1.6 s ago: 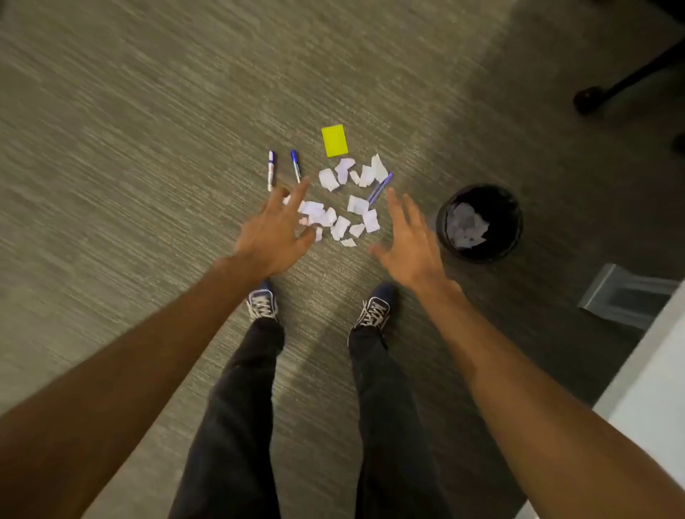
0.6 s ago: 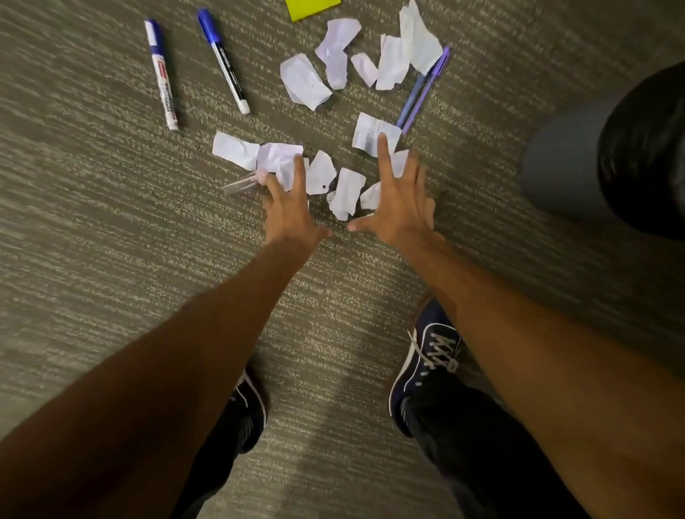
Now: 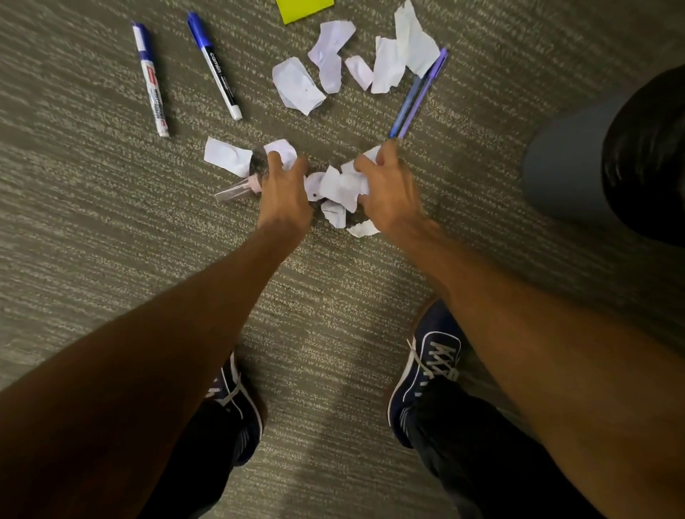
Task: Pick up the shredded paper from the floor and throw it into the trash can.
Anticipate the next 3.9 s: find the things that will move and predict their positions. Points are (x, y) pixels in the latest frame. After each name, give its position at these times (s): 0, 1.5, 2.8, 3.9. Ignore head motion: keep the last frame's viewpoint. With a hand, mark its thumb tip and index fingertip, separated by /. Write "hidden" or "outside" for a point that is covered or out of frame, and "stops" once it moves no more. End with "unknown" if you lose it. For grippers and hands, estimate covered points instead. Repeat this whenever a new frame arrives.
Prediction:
white paper scraps: (347, 183) outside hidden hidden
left hand: (289, 205)/(301, 171) outside outside (229, 176)/(222, 134)
right hand: (370, 197)/(360, 166) outside outside (319, 246)/(337, 191)

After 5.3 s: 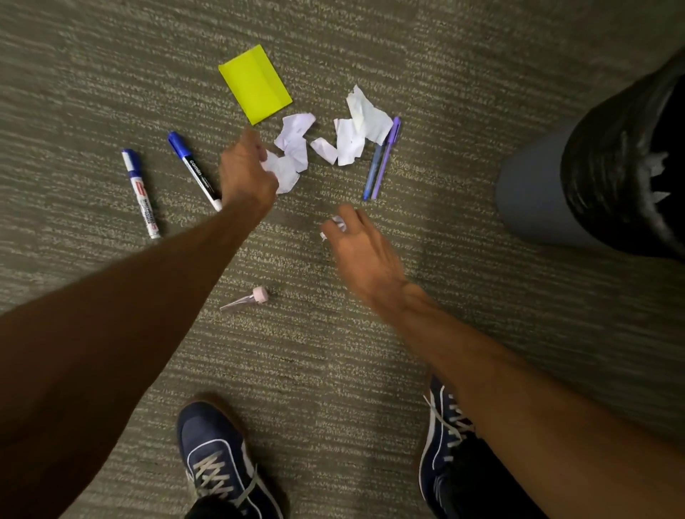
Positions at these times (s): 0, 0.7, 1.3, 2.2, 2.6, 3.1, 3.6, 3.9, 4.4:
white paper scrap: (280, 172) (642, 110) outside hidden hidden hidden hidden hidden hidden
crumpled white paper scraps: (335, 225) outside outside hidden hidden hidden hidden hidden hidden
pale lilac paper scraps: (294, 138) (294, 138) (294, 138) (294, 138) (294, 138) (294, 138) (305, 133) (300, 129) (328, 136)
white paper scraps: (362, 124) (362, 124) (362, 124) (362, 124) (362, 124) (362, 124) (352, 120) (347, 127) (361, 123)
left hand: (256, 178)/(259, 156) (627, 109)/(604, 104) outside (561, 181)/(477, 89) (368, 217)/(312, 91) (332, 193)/(322, 111) (286, 164)/(309, 123) (284, 152)/(301, 126) (320, 164)/(326, 135)
right hand: (339, 251)/(328, 224) outside outside outside (407, 189)/(406, 121) (341, 177)/(330, 118) (367, 153)/(346, 129) (360, 157)/(351, 144) (376, 150)/(361, 135)

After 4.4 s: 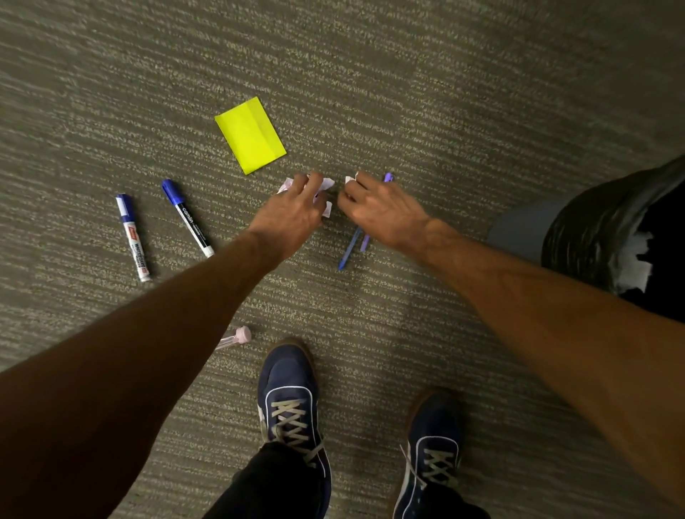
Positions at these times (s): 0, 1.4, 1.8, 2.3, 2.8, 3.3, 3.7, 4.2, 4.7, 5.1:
pale lilac paper scraps: (319, 188) outside hidden hidden hidden hidden hidden hidden hidden hidden
white paper scraps: (351, 181) outside hidden hidden hidden hidden hidden hidden hidden hidden
small white paper scrap: hidden (287, 191) (287, 191) (287, 191) (287, 191) (287, 191) (282, 196) (315, 215) outside hidden
left hand: (310, 216)/(317, 188) outside outside outside outside/(342, 443) (294, 277)/(266, 221) (280, 239)/(247, 185) (296, 253)/(252, 181) (432, 338)/(400, 218) (460, 334)/(449, 222)
right hand: (365, 209)/(351, 193) outside outside outside (564, 490)/(543, 433) (314, 245)/(306, 221) (295, 198)/(281, 182) (312, 216)/(321, 221) outside outside

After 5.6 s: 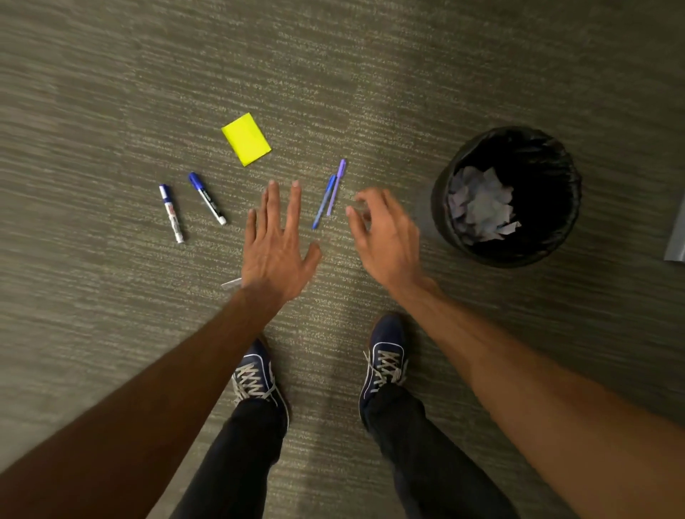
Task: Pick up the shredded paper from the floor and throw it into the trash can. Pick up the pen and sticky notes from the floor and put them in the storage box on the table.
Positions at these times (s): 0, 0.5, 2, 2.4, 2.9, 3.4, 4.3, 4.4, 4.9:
blue and purple pens: (331, 194) (329, 193) (229, 205) (217, 204) (214, 205) (207, 209) hidden hidden hidden
left hand: (317, 243)/(291, 185) (294, 236)/(269, 193) (219, 192)/(226, 188) (207, 193)/(213, 188) (203, 194)/(211, 188) (193, 196)/(204, 190) unknown
right hand: (353, 209)/(360, 203) (314, 197)/(336, 195) (252, 181)/(258, 186) (251, 151)/(267, 149) (262, 142)/(272, 130) (254, 150)/(257, 144) unknown

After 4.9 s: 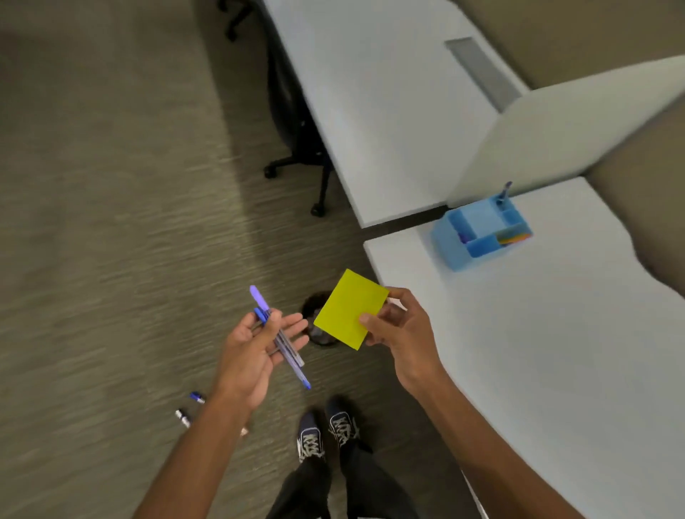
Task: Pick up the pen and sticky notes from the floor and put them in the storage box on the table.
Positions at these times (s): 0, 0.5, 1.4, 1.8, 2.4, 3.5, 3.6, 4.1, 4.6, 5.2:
blue and purple pens: (280, 338) (383, 302) (493, 260) (488, 243) (473, 229) (500, 217) (505, 212) (536, 183) (520, 196) (510, 201)
yellow sticky note pad: (351, 309) (469, 320) (562, 253) (547, 229) (514, 231) hidden hidden (510, 233) stops
left hand: (278, 315)/(281, 313) (392, 281)/(394, 282) (515, 233)/(507, 235) (505, 219)/(500, 221) (490, 207)/(483, 210) (525, 206)/(518, 200) (529, 203)/(518, 197) (496, 198)/(487, 189) (494, 213)/(479, 192) (489, 215)/(477, 189)
right hand: (363, 318)/(375, 297) (476, 328)/(501, 309) (558, 266)/(590, 259) (540, 236)/(573, 234) (509, 232)/(539, 230) (522, 190)/(520, 190) (526, 191)/(528, 190) (553, 180)/(558, 177) (531, 191)/(532, 187) (525, 195)/(525, 189)

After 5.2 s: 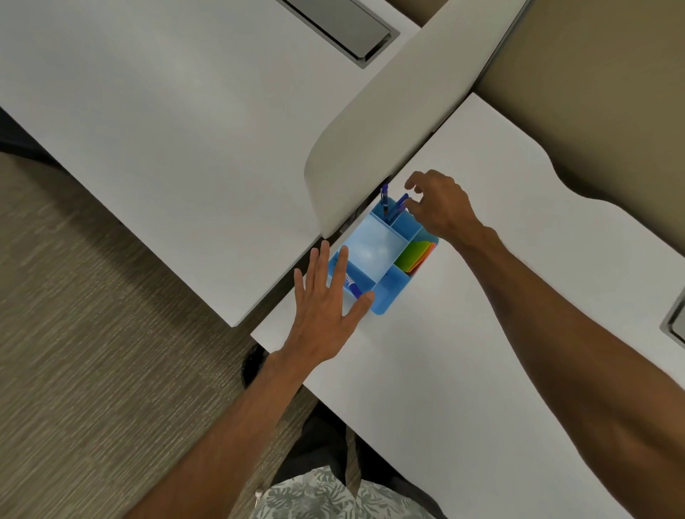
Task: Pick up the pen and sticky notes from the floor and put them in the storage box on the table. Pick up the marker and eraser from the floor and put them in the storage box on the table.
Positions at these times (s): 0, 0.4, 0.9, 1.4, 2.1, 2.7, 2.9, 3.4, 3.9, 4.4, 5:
small clear tube with pink cap: hidden hidden hidden hidden (251, 515) (251, 515) (251, 515) (257, 495) outside outside outside
black and white marker with blue cap: hidden hidden (203, 495) (203, 495) (203, 495) (203, 495) (203, 495) (203, 495) (203, 495) (199, 498) outside
left hand: (371, 292)/(342, 247) (353, 313)/(324, 262) (304, 456)/(249, 415) outside outside outside outside (261, 504)/(248, 493) outside outside outside
right hand: (411, 201)/(409, 189) (397, 258)/(403, 217) (359, 428)/(359, 375) outside outside outside outside (236, 506)/(218, 503) (209, 514)/(200, 509) (204, 504)/(198, 493) outside/(191, 518)

